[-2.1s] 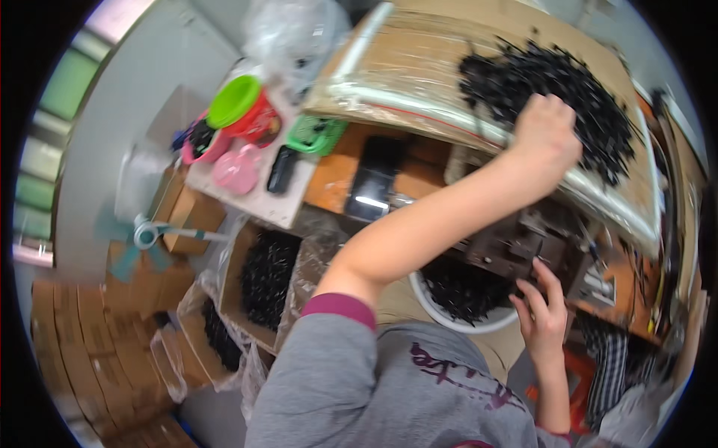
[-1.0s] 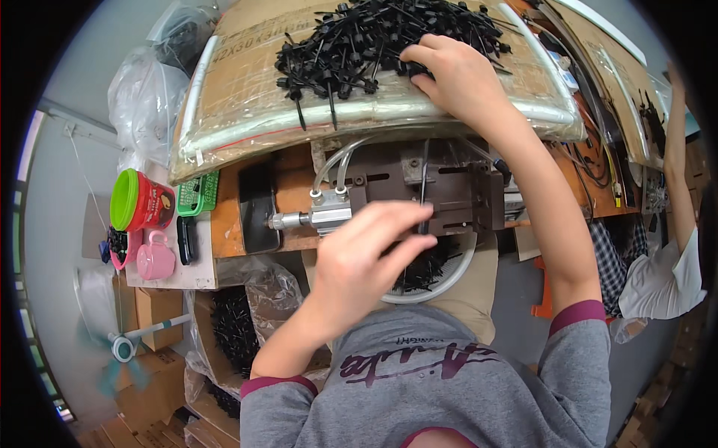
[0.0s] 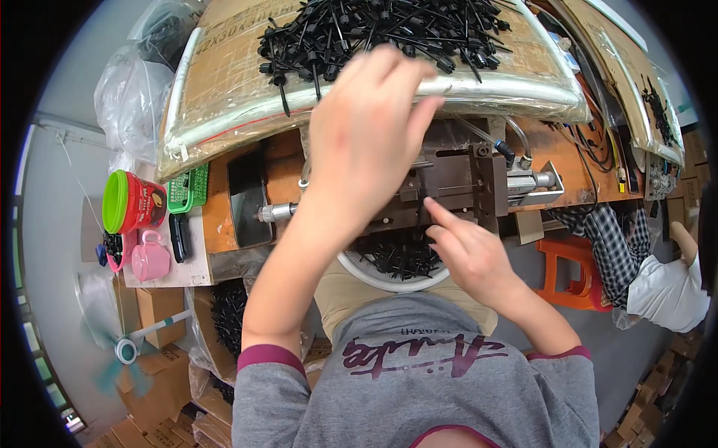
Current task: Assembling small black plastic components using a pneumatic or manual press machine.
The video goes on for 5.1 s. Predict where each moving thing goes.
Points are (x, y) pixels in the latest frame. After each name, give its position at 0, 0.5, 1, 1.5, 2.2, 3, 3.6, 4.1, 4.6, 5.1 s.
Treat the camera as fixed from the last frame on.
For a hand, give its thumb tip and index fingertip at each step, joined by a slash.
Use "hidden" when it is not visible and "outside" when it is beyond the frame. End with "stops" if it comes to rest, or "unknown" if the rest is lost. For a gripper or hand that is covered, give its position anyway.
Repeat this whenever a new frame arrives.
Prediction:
black plastic stemmed part: hidden (435, 95) (418, 185) (424, 212) hidden hidden hidden hidden hidden hidden
black plastic stemmed part: hidden hidden (461, 55) (454, 193) hidden hidden hidden hidden hidden hidden
black plastic stemmed part: hidden hidden hidden hidden (435, 55) (417, 180) hidden hidden hidden hidden
black plastic stemmed part: hidden hidden hidden hidden hidden (469, 123) (418, 186) (419, 180) hidden hidden
black plastic stemmed part: hidden hidden hidden hidden hidden hidden hidden (333, 53) (405, 178) (421, 179)
left hand: (436, 96)/(426, 78) (448, 123)/(440, 97) (419, 244)/(420, 228) (434, 157)/(422, 134) (446, 66)/(424, 53) (424, 244)/(418, 225) (316, 72)/(324, 64) (309, 82)/(306, 73) (409, 248)/(410, 227) (422, 238)/(423, 224)
right hand: (442, 248)/(438, 233) (429, 232)/(431, 204) (458, 57)/(454, 44) (457, 233)/(458, 216) (433, 209)/(443, 195) (461, 138)/(466, 95) (424, 245)/(427, 235) (426, 241)/(429, 231) (326, 50)/(326, 30) (422, 39)/(430, 33)

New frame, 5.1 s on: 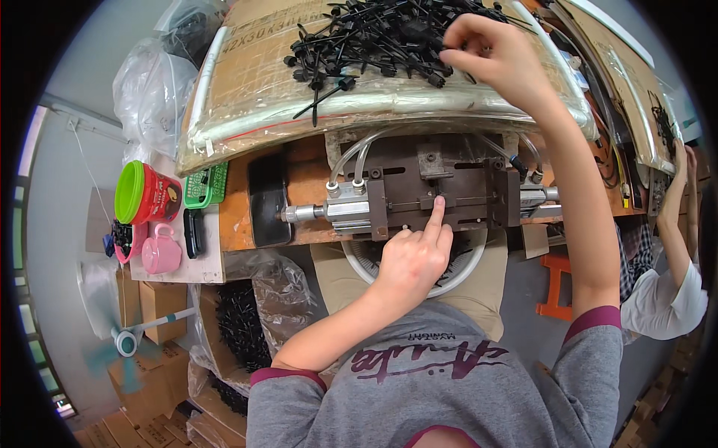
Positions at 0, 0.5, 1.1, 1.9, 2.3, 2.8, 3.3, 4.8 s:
black plastic stemmed part: hidden (416, 187) (438, 190) hidden hidden hidden hidden hidden
bunch of black plastic parts: hidden hidden (399, 26) (492, 149) (528, 175) (516, 194) (499, 217) (497, 200)
black plastic stemmed part: hidden hidden hidden (477, 136) (439, 197) (436, 194) (439, 213) hidden
left hand: (437, 246)/(439, 232) (425, 229)/(423, 202) (437, 246)/(438, 229) (475, 148)/(468, 130) (442, 261)/(447, 235) (435, 248)/(438, 229) (452, 270)/(468, 244) (457, 272)/(467, 247)
right hand: (448, 57)/(455, 52) (438, 107)/(425, 85) (412, 51)/(420, 36) (463, 161)/(469, 142) (500, 185)/(499, 179) (495, 200)/(493, 196) (491, 211)/(481, 207) (488, 202)/(475, 195)

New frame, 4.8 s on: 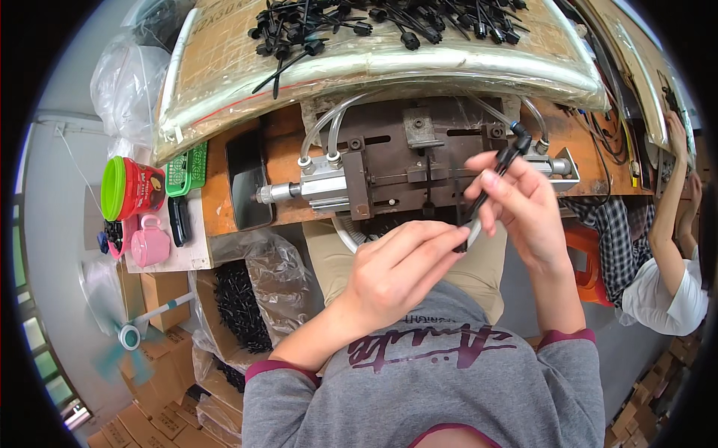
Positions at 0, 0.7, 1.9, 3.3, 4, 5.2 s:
bunch of black plastic parts: (497, 174) (478, 235) hidden hidden hidden hidden
black plastic stemmed part: hidden (480, 245) (428, 160) hidden hidden hidden
black plastic stemmed part: (408, 38) (408, 38) (415, 42) (429, 162) hidden hidden
black plastic stemmed part: hidden hidden hidden (449, 65) (423, 162) hidden
left hand: (450, 254)/(462, 228) (453, 235)/(456, 210) (426, 55)/(402, 28) (429, 225)/(430, 208) (374, 28)/(377, 28) (435, 226)/(436, 203)
right hand: (486, 176)/(471, 167) (473, 215)/(470, 187) (436, 221)/(438, 213) (429, 67)/(441, 60) (434, 227)/(435, 215) (476, 13)/(476, 1)

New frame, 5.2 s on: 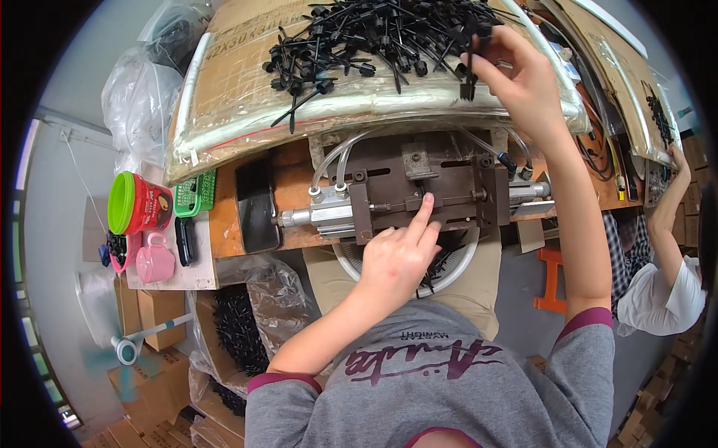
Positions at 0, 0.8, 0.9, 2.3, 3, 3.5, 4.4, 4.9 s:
bunch of black plastic parts: (471, 62) (471, 182) (479, 174) (502, 188) hidden hidden hidden hidden
left hand: (433, 249)/(433, 228) (439, 220)/(447, 182) (436, 230)/(446, 194) (425, 246)/(429, 229) (412, 304)/(416, 289) (446, 264)/(441, 262) (400, 63)/(386, 52) (366, 76)/(371, 47)
right hand: (469, 53)/(469, 41) (494, 142)/(463, 146) (500, 144)/(471, 148) (505, 210)/(496, 173) (437, 245)/(436, 235) (486, 261)/(490, 245) (438, 255)/(437, 246) (422, 208)/(432, 188)

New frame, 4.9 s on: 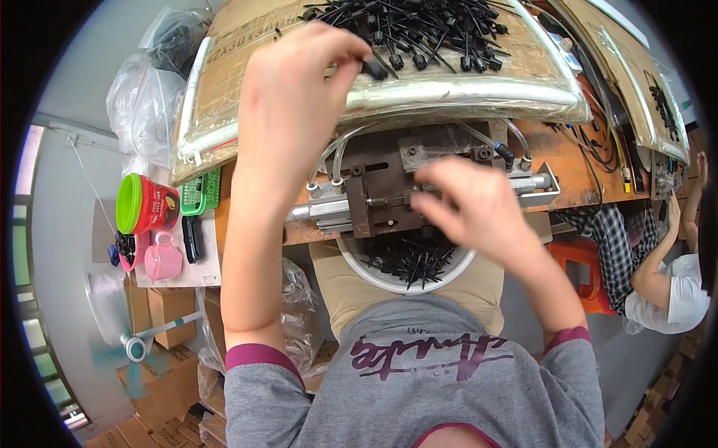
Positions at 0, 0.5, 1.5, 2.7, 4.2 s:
black plastic stemmed part: (374, 67) (418, 191) hidden hidden hidden
left hand: (357, 73)/(360, 46) (426, 247)/(427, 228) (459, 67)/(422, 64) (423, 246)/(425, 227) (389, 87)/(381, 39)
right hand: (420, 201)/(429, 181) (394, 61)/(393, 52) (438, 247)/(440, 233) (441, 79)/(427, 64) (428, 42)/(456, 35)

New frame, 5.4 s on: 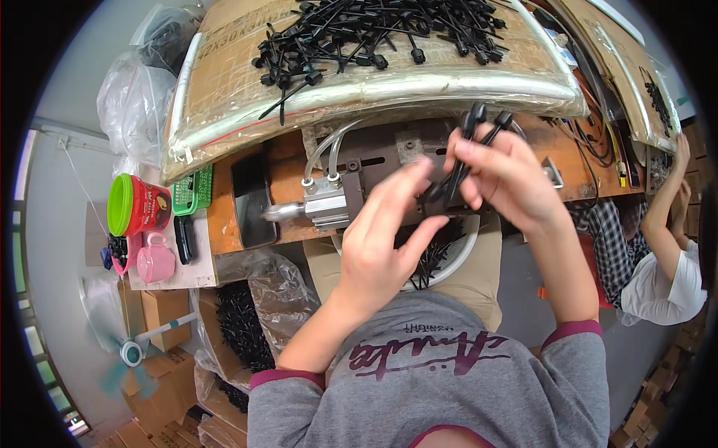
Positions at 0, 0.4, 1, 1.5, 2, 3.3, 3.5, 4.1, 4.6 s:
bunch of black plastic parts: (467, 157) (523, 142) (468, 252) (492, 233) (490, 237) (505, 231) (474, 227) (418, 182) hidden
left hand: (442, 220)/(428, 174) (426, 249)/(425, 231) (443, 244)/(444, 219) (429, 241)/(426, 224) (428, 238)/(426, 221) (419, 239)/(421, 224) (428, 206)/(428, 187) (362, 33)/(360, 17) (360, 145)/(356, 83)
right hand: (465, 139)/(449, 144) (488, 146)/(482, 132) (456, 236)/(447, 206) (478, 210)/(468, 178) (479, 223)/(471, 191) (482, 263)/(497, 174) (461, 244)/(469, 222) (428, 238)/(428, 224) (332, 20)/(326, 2)

